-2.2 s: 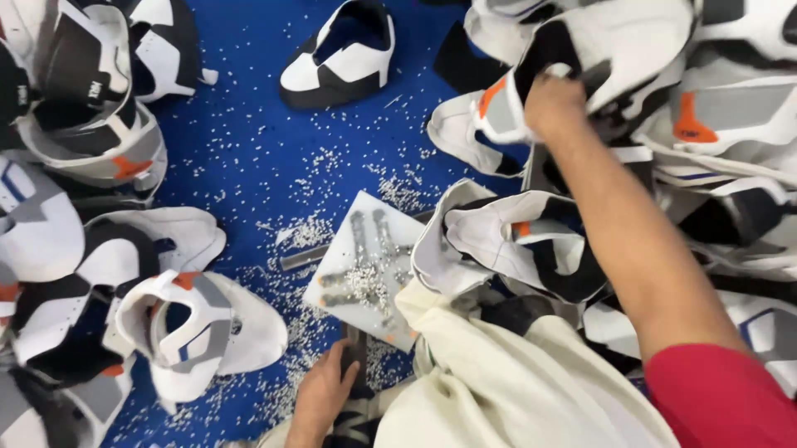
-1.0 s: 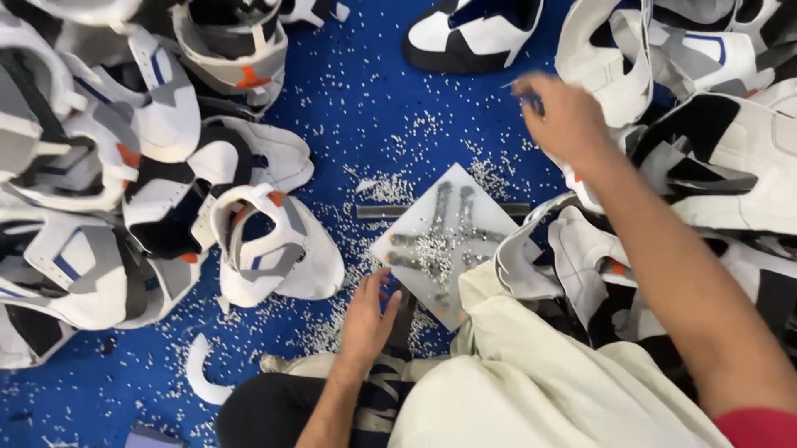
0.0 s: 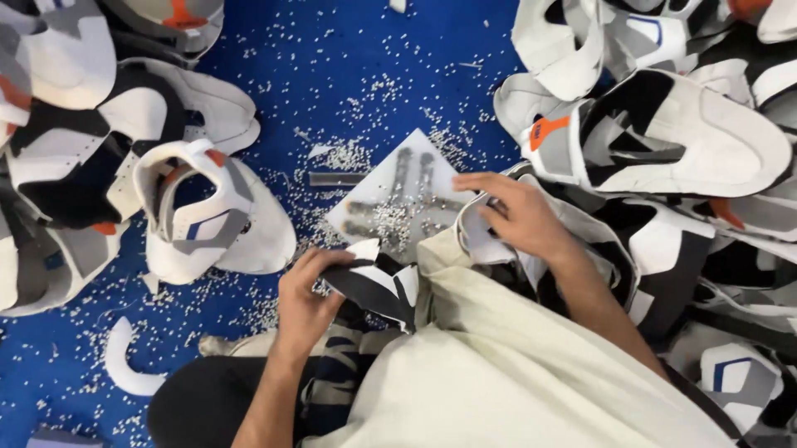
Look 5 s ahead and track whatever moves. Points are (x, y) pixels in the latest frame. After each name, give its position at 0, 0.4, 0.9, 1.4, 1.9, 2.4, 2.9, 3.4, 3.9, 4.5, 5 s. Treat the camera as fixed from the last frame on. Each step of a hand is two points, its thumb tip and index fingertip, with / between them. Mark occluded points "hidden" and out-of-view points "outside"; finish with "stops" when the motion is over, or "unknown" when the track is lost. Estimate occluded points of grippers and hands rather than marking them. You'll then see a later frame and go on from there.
black and white shoe upper: (371, 284) (367, 278) (394, 261) (413, 222) (419, 163) (414, 188) (406, 205) (420, 195) stops
flat metal striking bar with wrapped handle: (336, 361) (336, 361) (336, 361) (336, 361) (336, 361) (336, 361) (336, 361) (362, 317) (339, 335) (371, 323) (395, 258)
thin metal hole punch: hidden hidden hidden hidden hidden hidden hidden (460, 186) (427, 200) (426, 210) (438, 180)
white and grey shoe upper with blue stripe: (517, 236) (583, 182) (641, 80) (641, 80) (641, 80) (641, 80) hidden hidden hidden hidden hidden
left hand: (345, 281)/(345, 253) (334, 270)/(325, 257) (348, 281)/(348, 255) (377, 257)/(381, 215) (375, 194)/(396, 174) (388, 249)/(407, 231) (401, 293)/(404, 264) (377, 372)/(341, 324) (356, 378)/(322, 347) (397, 366)/(340, 315) (400, 323)/(373, 313)
right hand: (473, 216)/(451, 190) (664, 161)/(627, 150) (576, 164)/(562, 147) (449, 251)/(439, 197) (472, 176)/(444, 146) (458, 232)/(438, 197) (531, 185)/(519, 180) (453, 189)/(451, 186) (421, 202)/(420, 201) (421, 212)/(409, 204) (431, 179)/(426, 188)

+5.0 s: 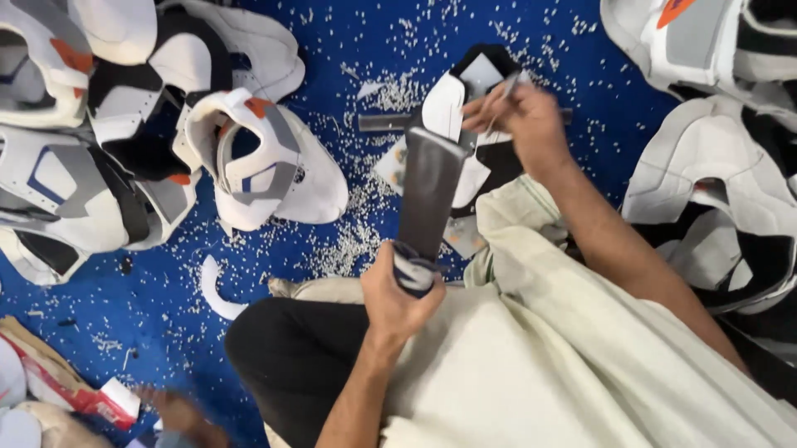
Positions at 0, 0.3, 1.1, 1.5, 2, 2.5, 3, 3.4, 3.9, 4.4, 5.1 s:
flat metal striking bar with wrapped handle: (426, 212) (373, 273) (449, 186) (453, 179) (461, 168) (463, 161) (360, 222) (397, 247) (317, 390) (357, 317) (421, 172)
thin metal hole punch: (501, 105) (485, 110) hidden hidden hidden hidden (450, 115) (444, 140) (455, 109) (458, 101) (469, 68)
left hand: (440, 273)/(411, 260) (438, 306)/(396, 281) (448, 251)/(424, 233) (447, 241)/(420, 223) (453, 237)/(423, 217) (454, 230)/(424, 206) (416, 281)/(383, 273) (424, 262)/(397, 246) (415, 298)/(371, 287) (420, 248)/(390, 239) (435, 238)/(405, 224)
right hand: (492, 103)/(484, 115) (479, 113)/(472, 121) (494, 136)/(475, 124) (485, 125)/(468, 115) (491, 104)/(473, 96) (491, 90)/(481, 88) (444, 120)/(437, 121) (451, 142)/(435, 139) (447, 111)/(445, 115) (448, 103)/(441, 101) (463, 65)/(455, 70)

